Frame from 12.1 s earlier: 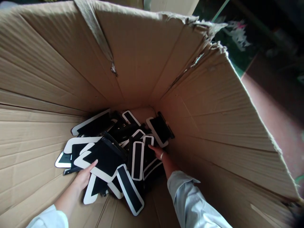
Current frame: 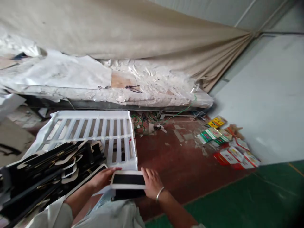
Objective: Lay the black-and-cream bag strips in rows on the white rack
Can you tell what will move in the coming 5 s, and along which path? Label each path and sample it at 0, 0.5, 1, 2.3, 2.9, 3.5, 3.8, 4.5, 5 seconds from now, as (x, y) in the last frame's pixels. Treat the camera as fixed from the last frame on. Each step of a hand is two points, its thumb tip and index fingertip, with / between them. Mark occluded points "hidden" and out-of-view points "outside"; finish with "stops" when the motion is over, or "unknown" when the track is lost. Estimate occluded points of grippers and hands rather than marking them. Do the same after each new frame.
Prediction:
black bag strip with cream border: (129, 181) (128, 154) (132, 142) (139, 143) (135, 143) (134, 146) (134, 145) (132, 148) (132, 148)
left hand: (114, 171)/(119, 171) (114, 154)/(122, 155) (129, 130)/(122, 134) (132, 145)/(132, 149) (132, 143)/(133, 148) (132, 148)/(131, 151) (131, 148)/(131, 151) (129, 153)/(130, 156) (130, 155)/(131, 158)
right hand: (143, 185)/(141, 169) (139, 143)/(133, 138) (135, 142)/(133, 137) (138, 134)/(138, 136) (134, 138)/(135, 139) (131, 133)/(132, 132) (130, 133)/(130, 133) (130, 135)/(130, 134) (129, 135)/(129, 135)

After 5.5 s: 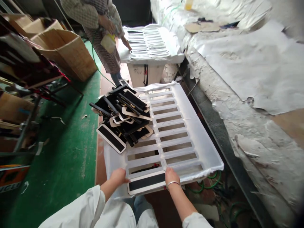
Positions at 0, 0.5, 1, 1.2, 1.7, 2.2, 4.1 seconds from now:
black bag strip with cream border: (112, 138) (112, 137) (98, 169) (118, 181) (149, 174) (145, 169) (144, 165)
right hand: (169, 173)/(167, 172) (126, 154)/(129, 145) (118, 176)/(124, 163) (139, 184)/(141, 176) (163, 171)/(161, 165) (161, 166)/(160, 163) (162, 161)/(162, 161)

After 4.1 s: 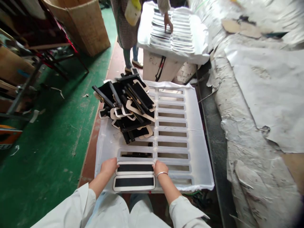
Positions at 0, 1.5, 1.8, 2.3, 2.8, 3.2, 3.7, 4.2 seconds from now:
black bag strip with cream border: hidden (130, 130) (140, 135) (135, 160) (130, 166) (137, 168) (135, 173) (130, 167)
left hand: (117, 166)/(116, 163) (136, 143)/(137, 140) (127, 144)/(130, 141) (121, 156)/(121, 149) (100, 162)/(116, 161) (132, 178)/(136, 177) (123, 177)/(125, 178) (114, 163)/(114, 163)
right hand: (154, 166)/(154, 165) (144, 135)/(145, 136) (150, 144)/(149, 144) (154, 160)/(155, 152) (154, 167)/(151, 165) (132, 203)/(130, 192) (147, 175)/(144, 172) (145, 163)/(143, 161)

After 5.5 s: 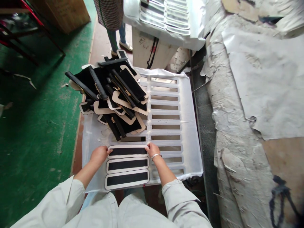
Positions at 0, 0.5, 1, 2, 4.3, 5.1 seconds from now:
black bag strip with cream border: hidden hidden hidden (127, 125) (183, 188) (173, 179)
right hand: (146, 148)/(147, 148) (145, 147)/(147, 146) (146, 146)/(146, 143) (126, 148)/(126, 146) (197, 183)/(195, 183) (189, 179)/(189, 178)

